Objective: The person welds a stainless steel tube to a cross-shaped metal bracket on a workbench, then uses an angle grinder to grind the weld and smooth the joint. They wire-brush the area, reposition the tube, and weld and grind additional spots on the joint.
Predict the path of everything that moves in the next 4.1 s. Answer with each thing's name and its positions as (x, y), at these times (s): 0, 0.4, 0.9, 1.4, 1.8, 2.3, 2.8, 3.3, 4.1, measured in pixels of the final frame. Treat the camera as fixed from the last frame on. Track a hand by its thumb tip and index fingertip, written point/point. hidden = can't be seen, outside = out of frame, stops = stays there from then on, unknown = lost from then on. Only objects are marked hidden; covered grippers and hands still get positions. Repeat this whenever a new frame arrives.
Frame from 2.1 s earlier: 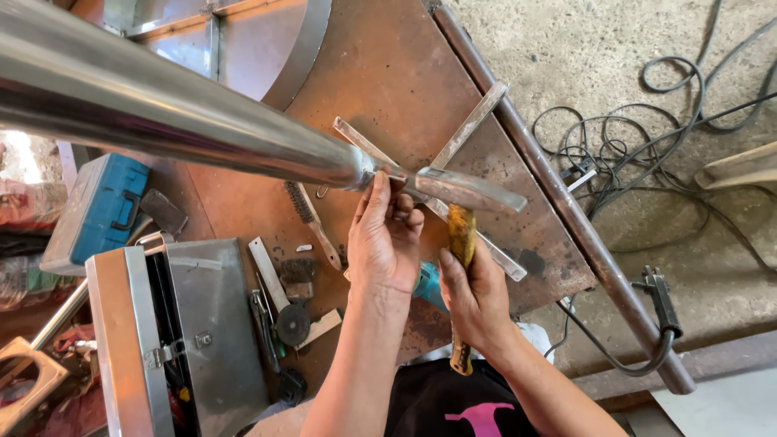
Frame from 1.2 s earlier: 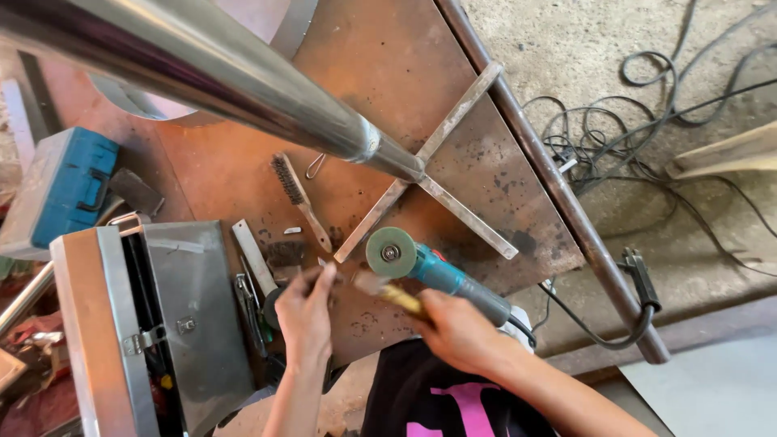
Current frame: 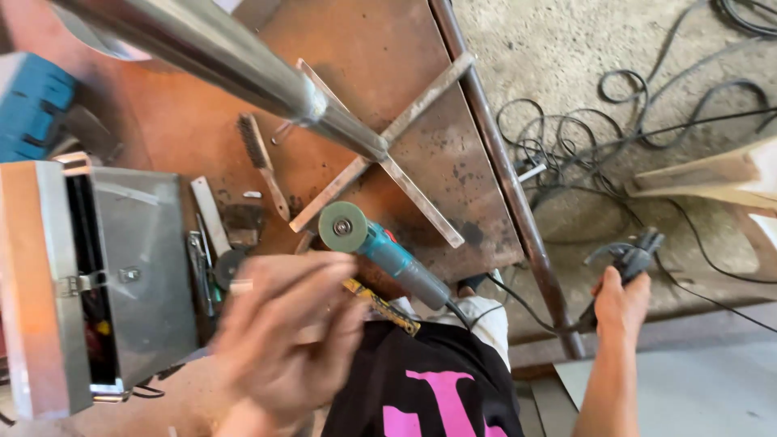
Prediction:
black electrode holder: (625, 269) (494, 285) (440, 219) (392, 176) (414, 191) (556, 391) outside outside (609, 390)
short welding electrode stub: (240, 286) (482, 231) (419, 167) (370, 131) (393, 140) (578, 356) hidden hidden hidden
left hand: (364, 287)/(338, 261) (491, 321)/(480, 290) (425, 258)/(415, 240) (358, 206)/(364, 204) (376, 203)/(381, 202) (427, 226)/(423, 225) (442, 236)/(436, 232) (409, 231)/(402, 224) (535, 372)/(528, 352)
right hand: (609, 268)/(614, 270) (480, 305)/(487, 271) (425, 248)/(426, 224) (379, 204)/(391, 189) (402, 218)/(410, 203) (547, 391)/(549, 383) outside (769, 298)/outside (606, 385)/(607, 381)

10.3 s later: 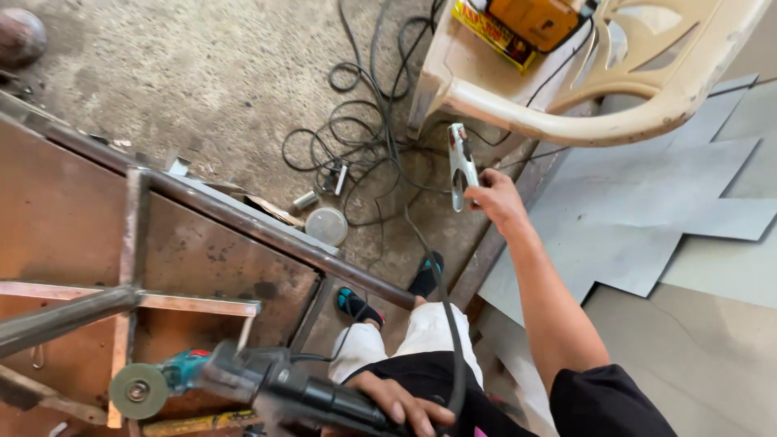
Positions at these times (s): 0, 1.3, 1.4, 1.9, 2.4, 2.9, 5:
black electrode holder: (310, 395) outside outside outside (311, 416) (364, 404) hidden
silver ground clamp: (461, 168) (278, 165) (278, 183) (237, 106) (336, 174) (298, 104) (270, 162)
short welding electrode stub: (245, 331) outside outside outside outside outside hidden
left hand: (317, 414)/(381, 417) (337, 409)/(324, 385) (343, 396)/(327, 376) (341, 388)/(333, 364) (335, 374)/(333, 340) (375, 375)/(379, 336) unknown
right hand: (469, 189)/(471, 184) (231, 170)/(225, 155) (225, 177)/(218, 168) (200, 159)/(200, 149) (284, 192)/(285, 174) (243, 113)/(227, 102) (196, 160)/(179, 163)

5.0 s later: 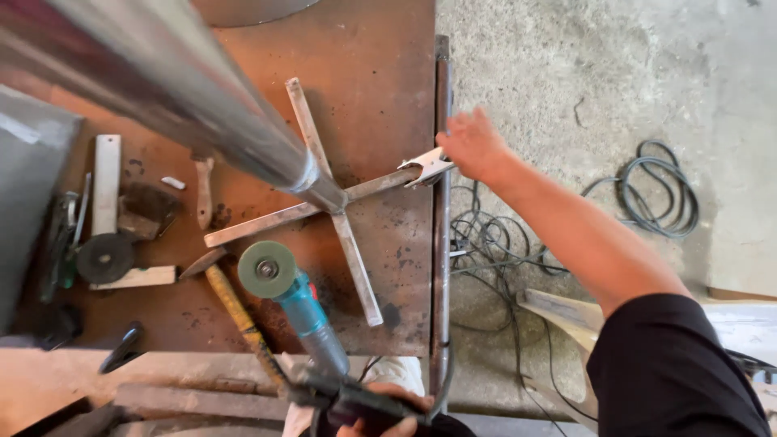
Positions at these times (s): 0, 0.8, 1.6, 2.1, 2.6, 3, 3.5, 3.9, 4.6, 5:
black electrode holder: hidden (453, 303) (510, 297) (494, 286) (489, 283) (486, 280) (482, 281) (487, 281) stops
silver ground clamp: (432, 164) (437, 142) stops
short welding electrode stub: hidden (356, 228) (432, 199) (426, 190) (422, 192) (422, 190) (424, 192) (425, 193) (429, 196) (430, 197)
right hand: (456, 159)/(450, 146) (372, 355)/(390, 299) (359, 285)/(388, 263) (352, 282)/(385, 270) (353, 286)/(386, 273) (352, 284)/(383, 270) (349, 280)/(383, 260) (351, 285)/(383, 271) (353, 283)/(383, 268) (357, 280)/(389, 267)

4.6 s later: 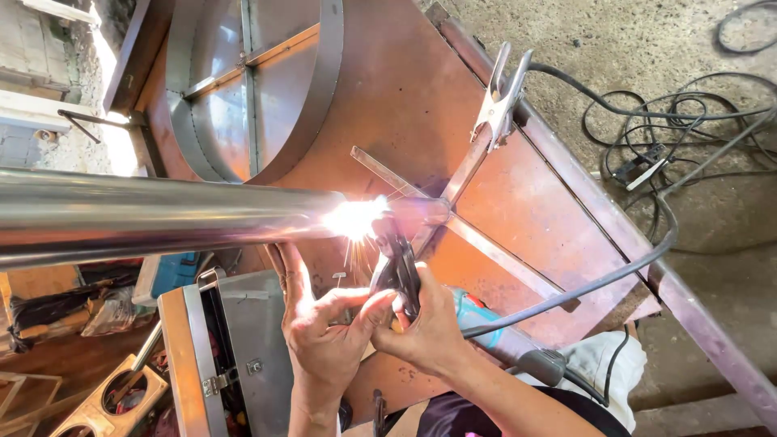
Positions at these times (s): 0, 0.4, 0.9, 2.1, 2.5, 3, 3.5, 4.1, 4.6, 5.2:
yellow-handled chipping hammer: (427, 362) (427, 362) (427, 362) (427, 362) (427, 362) (427, 362) (435, 365) (339, 422) (349, 364) (345, 361)
black electrode holder: (399, 267) (399, 270) (395, 269) outside (736, 271) (666, 214) (622, 258) (620, 271) stops
left hand: (392, 299)/(372, 287) (391, 300)/(370, 290) (391, 302)/(367, 294) (364, 324)/(346, 316) (368, 330)/(353, 325) (468, 336)/(462, 348) (471, 331)/(477, 339) (350, 390)/(344, 380) (145, 233)/(97, 208) (154, 228)/(106, 209)
right hand: (370, 319)/(396, 292) (370, 316)/(397, 289) (370, 321)/(398, 296) outside (725, 284)/(762, 296) (655, 225)/(704, 221) (615, 276)/(651, 263) (389, 327)/(399, 326) (389, 264)/(404, 263) (387, 266)/(400, 266)

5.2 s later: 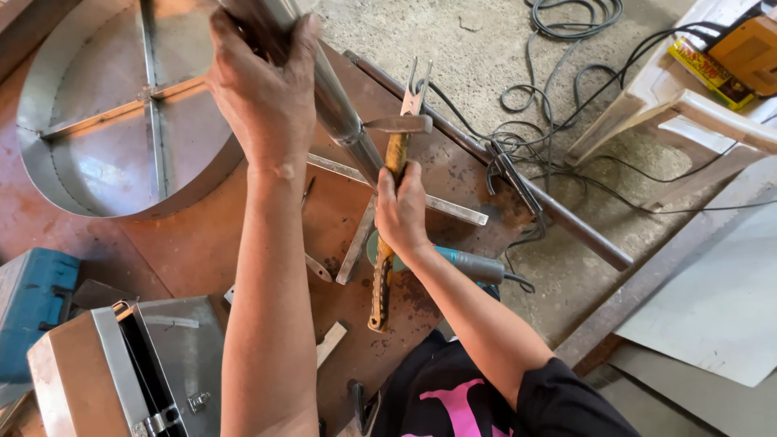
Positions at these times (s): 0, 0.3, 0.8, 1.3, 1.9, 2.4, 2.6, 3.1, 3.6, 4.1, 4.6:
yellow-handled chipping hammer: (390, 209) (389, 211) (380, 208) (382, 211) (334, 305) (278, 361) (260, 346) (274, 359) stops
teal angle grinder: (442, 259) (442, 259) (442, 259) (442, 259) (442, 259) (437, 269) (428, 269) (444, 203) (448, 179) (430, 175) (423, 169)
left hand: (317, 22)/(261, 19) (319, 20)/(268, 20) (319, 12)/(270, 15) (323, 17)/(278, 22) (358, 320)/(357, 329) (287, 354)/(297, 372) (297, 350)/(280, 357) (450, 295)/(470, 279) (476, 251)/(466, 246) (438, 216)/(409, 206) (435, 209)/(397, 199)
right hand: (385, 173)/(392, 174) (388, 169)/(393, 174) (386, 162)/(390, 170) (389, 166)/(394, 176) (371, 276)/(386, 280) (441, 287)/(446, 259) (428, 293)/(442, 264) (476, 178)/(426, 186) (443, 168)/(433, 177) (419, 178)/(412, 177) (411, 176)/(401, 176)

